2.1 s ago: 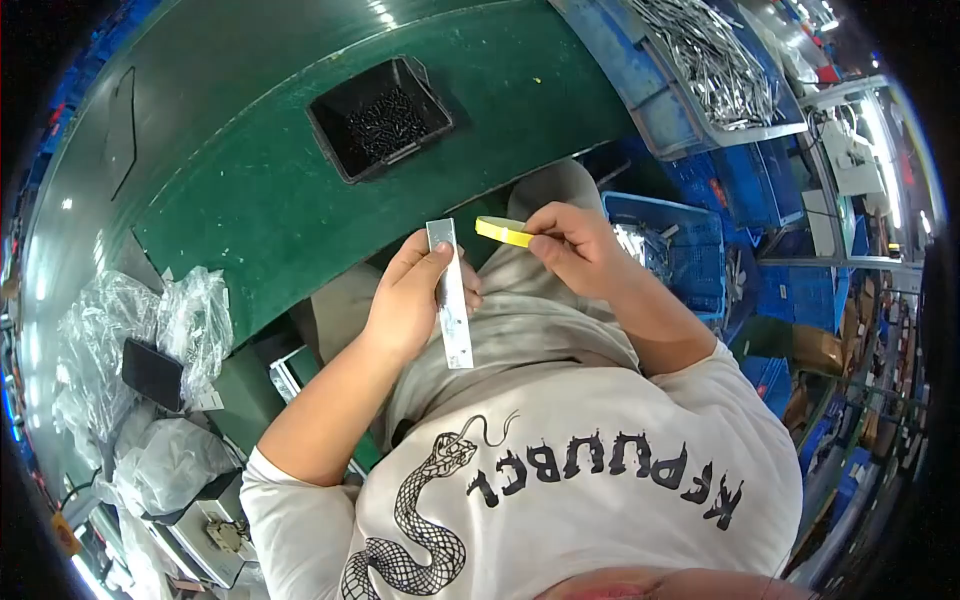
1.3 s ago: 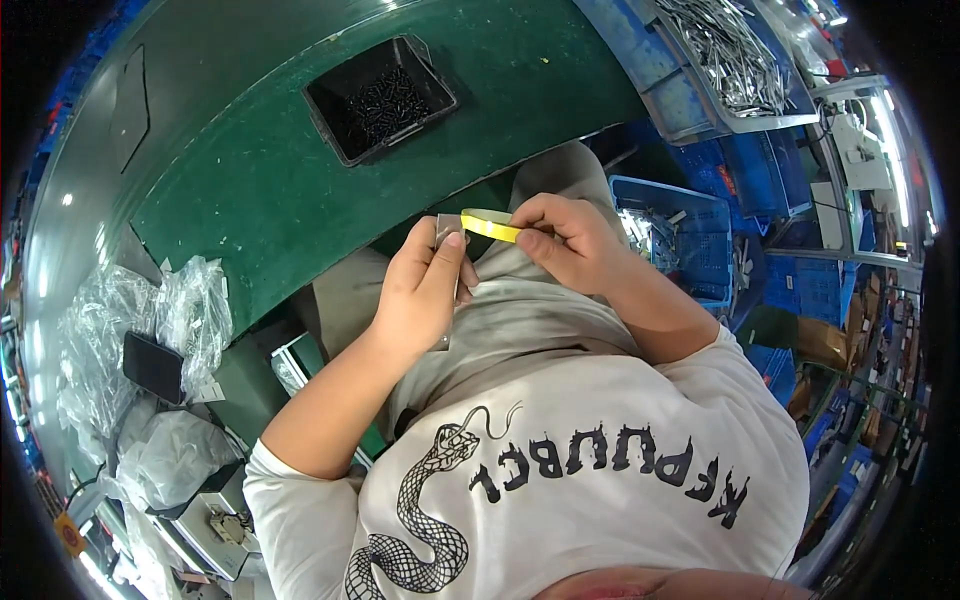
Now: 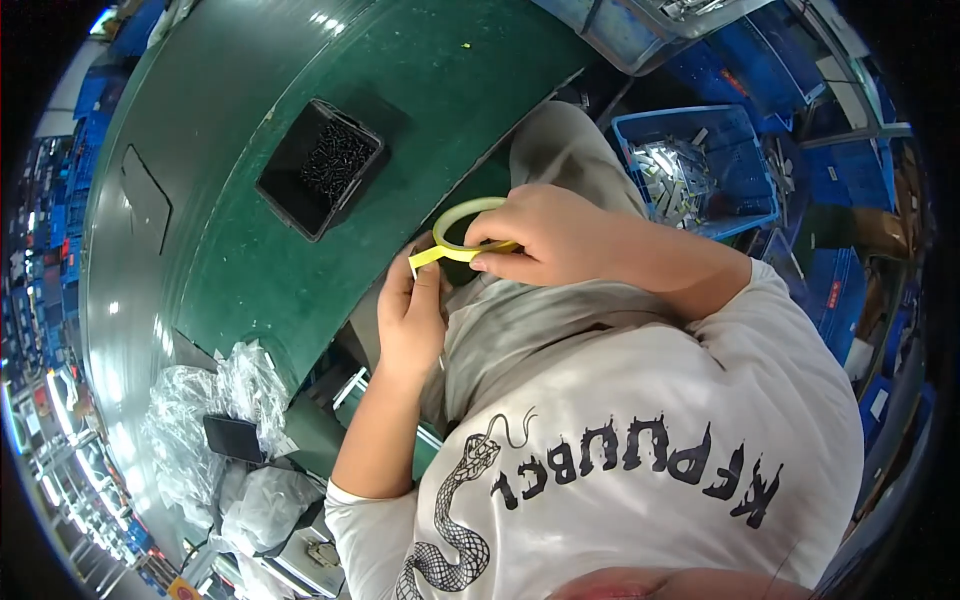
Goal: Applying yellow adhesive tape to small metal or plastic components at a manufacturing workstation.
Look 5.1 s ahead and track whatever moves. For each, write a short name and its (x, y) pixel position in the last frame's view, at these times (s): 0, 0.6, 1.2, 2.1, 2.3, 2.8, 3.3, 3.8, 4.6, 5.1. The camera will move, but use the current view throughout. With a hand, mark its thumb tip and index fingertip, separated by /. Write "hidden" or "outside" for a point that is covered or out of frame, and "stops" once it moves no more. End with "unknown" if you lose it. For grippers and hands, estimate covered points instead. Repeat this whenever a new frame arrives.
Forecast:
yellow tape roll: (474, 228) (473, 233) (471, 237) (471, 240) (474, 236) (470, 236) (445, 193) (390, 78) (440, 109) (451, 107)
flat metal strip: (415, 276) (422, 287) (430, 304) (421, 292) (433, 312) (436, 312) (430, 278) (383, 175) (365, 329) (554, 238)
left hand: (428, 264)/(437, 252) (429, 263)/(423, 261) (449, 272)/(422, 254) (433, 271)/(428, 260) (426, 270)/(431, 261) (423, 269)/(429, 259) (386, 208)/(409, 216) (314, 114)/(334, 129) (296, 254)/(329, 274) (552, 234)/(542, 199)
right hand: (485, 269)/(481, 250) (477, 262)/(474, 244) (476, 264)/(473, 247) (481, 266)/(482, 247) (481, 259)/(481, 242) (475, 260)/(476, 245) (462, 199)/(438, 198) (360, 95)/(348, 96) (456, 166)/(426, 159) (548, 273)/(529, 259)

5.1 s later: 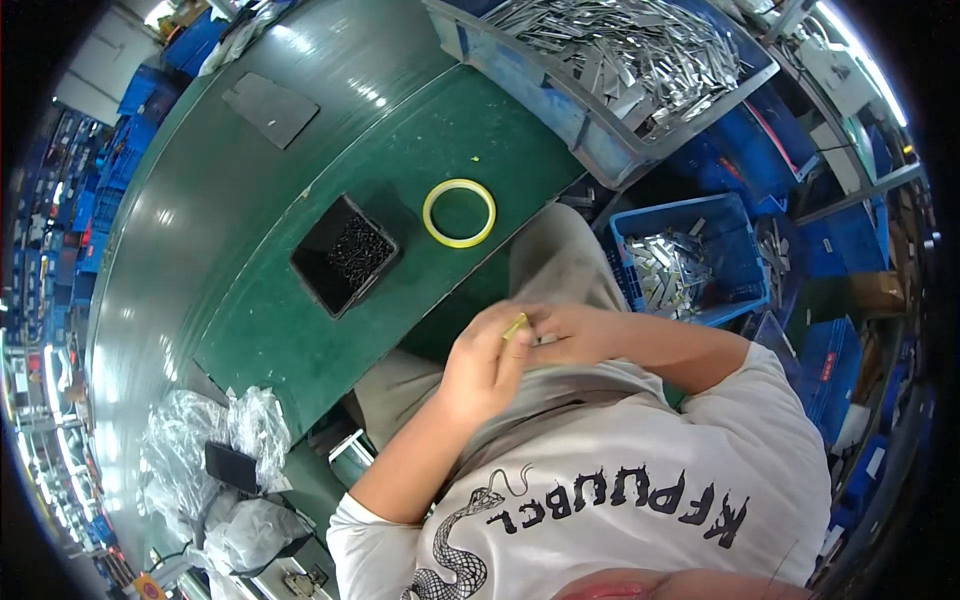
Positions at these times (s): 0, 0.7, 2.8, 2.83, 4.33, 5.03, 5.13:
yellow tape roll: (459, 213) (459, 213) (458, 207) (458, 210) (446, 365) (454, 365) (455, 365)
flat metal strip: hidden hidden (406, 373) (405, 371) (403, 415) (417, 411) (422, 412)
left hand: (528, 334)/(523, 304) (435, 370)/(425, 338) (413, 375)/(418, 363) (414, 374)/(418, 364) (436, 402)/(419, 399) stops
right hand: (526, 365)/(513, 351) (647, 70)/(651, 69) (460, 239)/(463, 223) (461, 242)/(465, 227) (483, 407)/(465, 393) stops

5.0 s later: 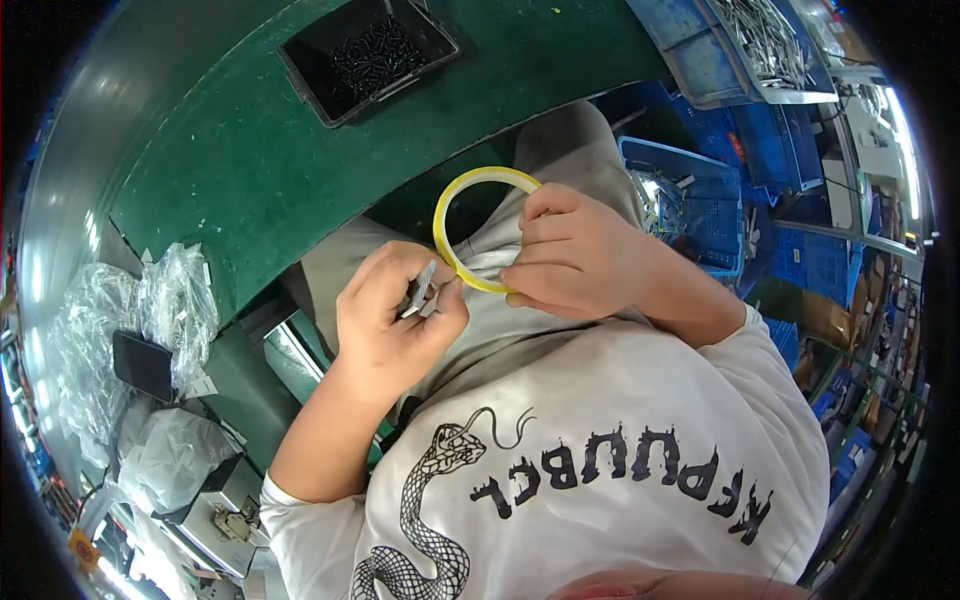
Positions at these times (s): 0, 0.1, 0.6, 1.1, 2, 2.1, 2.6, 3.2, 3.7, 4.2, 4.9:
yellow tape roll: (492, 229) (493, 231) (487, 235) (485, 219) (491, 238) (490, 241) (521, 245) (521, 245) (499, 243) (505, 242) (496, 221)
flat metal strip: (420, 289) (427, 292) (432, 299) (422, 282) (425, 274) (417, 271) (455, 270) (457, 273) (446, 274) (431, 254) (434, 257)
left hand: (451, 285)/(438, 271) (449, 285)/(437, 271) (446, 289)/(433, 277) (456, 293)/(443, 292) (464, 294)/(457, 294) (463, 286)/(455, 282) (450, 261)/(461, 282) (461, 267)/(469, 281) (472, 281)/(447, 264) (442, 262)/(431, 221) (432, 251)/(442, 243)
right hand: (513, 302)/(506, 278) (512, 302)/(505, 279) (506, 301)/(502, 282) (497, 281)/(478, 254) (495, 277)/(478, 264) (494, 278)/(483, 265) (494, 269)/(496, 263) (491, 267)/(493, 261) (474, 265)/(481, 252) (492, 268)/(464, 212) (509, 251)/(475, 229)

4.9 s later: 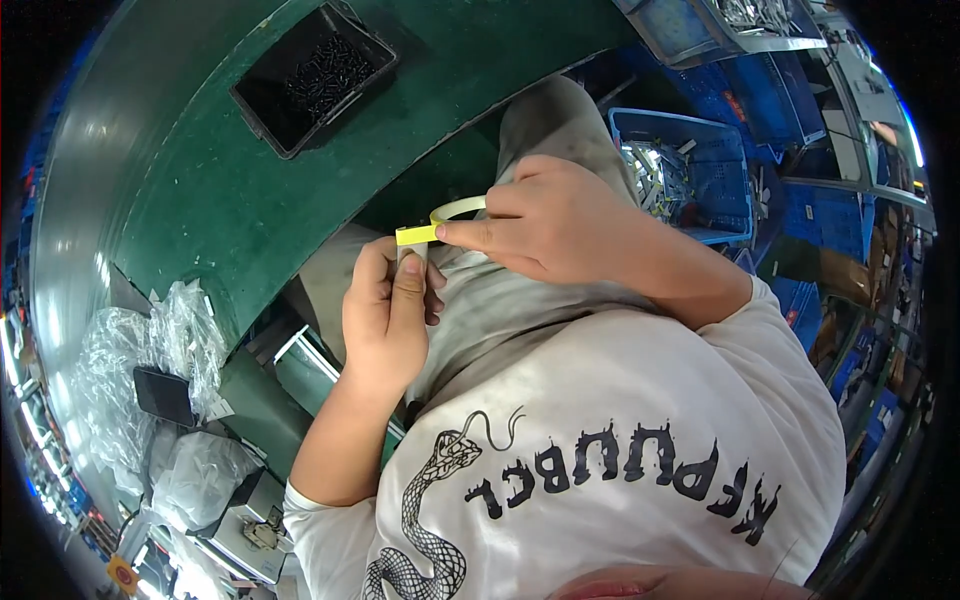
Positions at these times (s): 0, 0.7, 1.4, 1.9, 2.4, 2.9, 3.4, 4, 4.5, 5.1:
yellow tape roll: (470, 219) (471, 217) (469, 190) (473, 202) (473, 198) (485, 198) (481, 189) (447, 102) (414, 12) (467, 34)
flat metal strip: (414, 264) (403, 262) (408, 238) (413, 240) (408, 237) (397, 243) (409, 270) (422, 215) (368, 115) (321, 245)
left hand: (411, 259)/(421, 249) (427, 262)/(405, 243) (420, 245)/(406, 229) (421, 246)/(396, 225) (415, 244)/(397, 222) (397, 243)/(392, 225) (388, 242)/(387, 226) (373, 132)/(395, 152) (334, 30)/(340, 53) (255, 138)/(284, 159)
right hand: (489, 248)/(448, 231) (488, 245)/(445, 231) (481, 239)/(435, 226) (472, 250)/(435, 229) (476, 252)/(438, 230) (490, 242)/(442, 223) (485, 233)/(433, 219) (474, 120)/(430, 112) (396, 8)/(376, 18) (477, 102)/(442, 93)

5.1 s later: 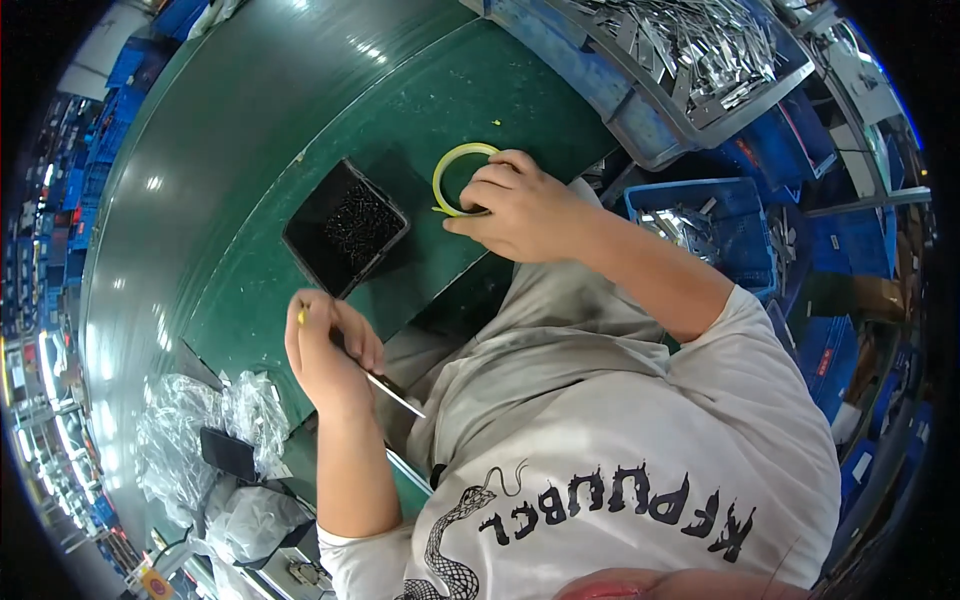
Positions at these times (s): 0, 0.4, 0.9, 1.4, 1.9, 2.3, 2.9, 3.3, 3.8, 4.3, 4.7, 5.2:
yellow tape roll: (468, 180) (477, 183) (477, 183) (477, 183) (477, 183) (477, 183) (479, 211) (462, 335) (457, 338) (451, 341) (460, 344) (461, 344)
flat metal strip: (367, 372) (530, 348) hidden hidden hidden hidden hidden hidden hidden hidden hidden hidden
flat metal strip: hidden hidden hidden hidden outside (445, 392) (438, 389) (442, 386) (443, 384) (438, 395) (428, 377) (417, 366)
left hand: (312, 294)/(336, 307) (549, 366)/(540, 300) (458, 363)/(435, 313) (447, 355)/(433, 319) (467, 371)/(453, 338) (468, 393)/(447, 354) (421, 346)/(430, 341) (434, 357)/(444, 343) (440, 357)/(449, 351) (434, 361)/(448, 373) (456, 375)/(432, 356) (427, 354)/(425, 342)
right hand: (485, 235)/(455, 231) (538, 357)/(530, 344) (757, 146)/(764, 145) (699, 67)/(698, 57) (669, 30)/(685, 50) (463, 402)/(488, 385) (492, 246)/(496, 237) (478, 351)/(479, 338) (472, 357)/(474, 342) (467, 365)/(469, 349) (466, 365)/(452, 331) (472, 371)/(446, 331)

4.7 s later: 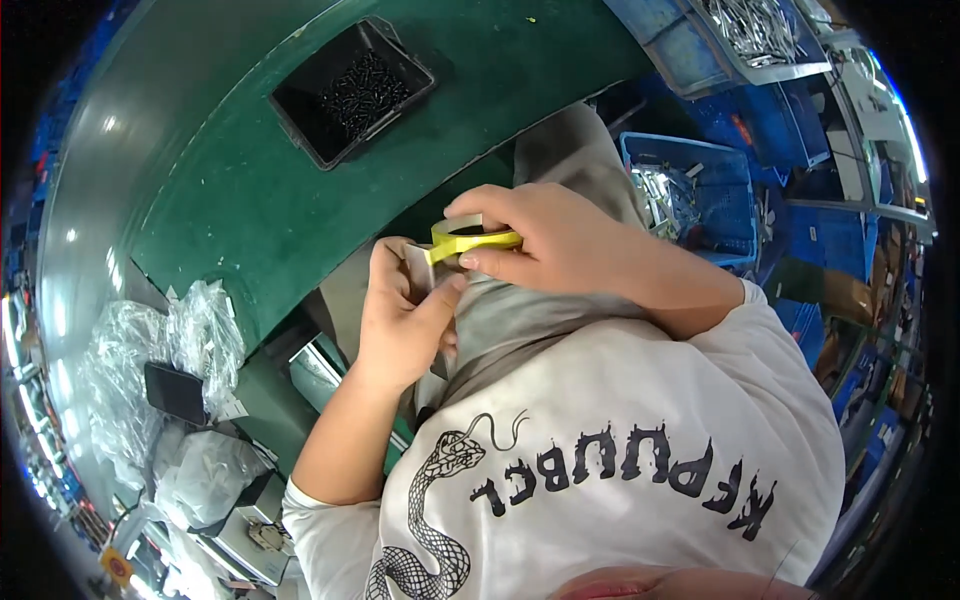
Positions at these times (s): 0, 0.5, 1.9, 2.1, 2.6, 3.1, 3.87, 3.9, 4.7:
yellow tape roll: (475, 234) (478, 233) (470, 222) (470, 220) (466, 230) (463, 81) (464, 44) (485, 45) (509, 61)
flat metal strip: (423, 282) (407, 270) (408, 264) (416, 282) (427, 300) (417, 205) (376, 143) (369, 152) (655, 196)
left hand: (458, 279)/(428, 257) (422, 254)/(418, 242) (409, 250)/(421, 241) (409, 256)/(428, 249) (417, 264)/(437, 267) (385, 96)/(402, 123) (310, 57)/(341, 68) (301, 69)/(336, 80) (509, 289)/(499, 216)
right hand: (476, 265)/(461, 222) (482, 273)/(454, 221) (475, 259)/(452, 221) (476, 259)/(452, 220) (474, 262)/(450, 229) (467, 89)/(436, 81) (469, 67)/(447, 62) (480, 80)/(455, 74) (660, 205)/(659, 195)

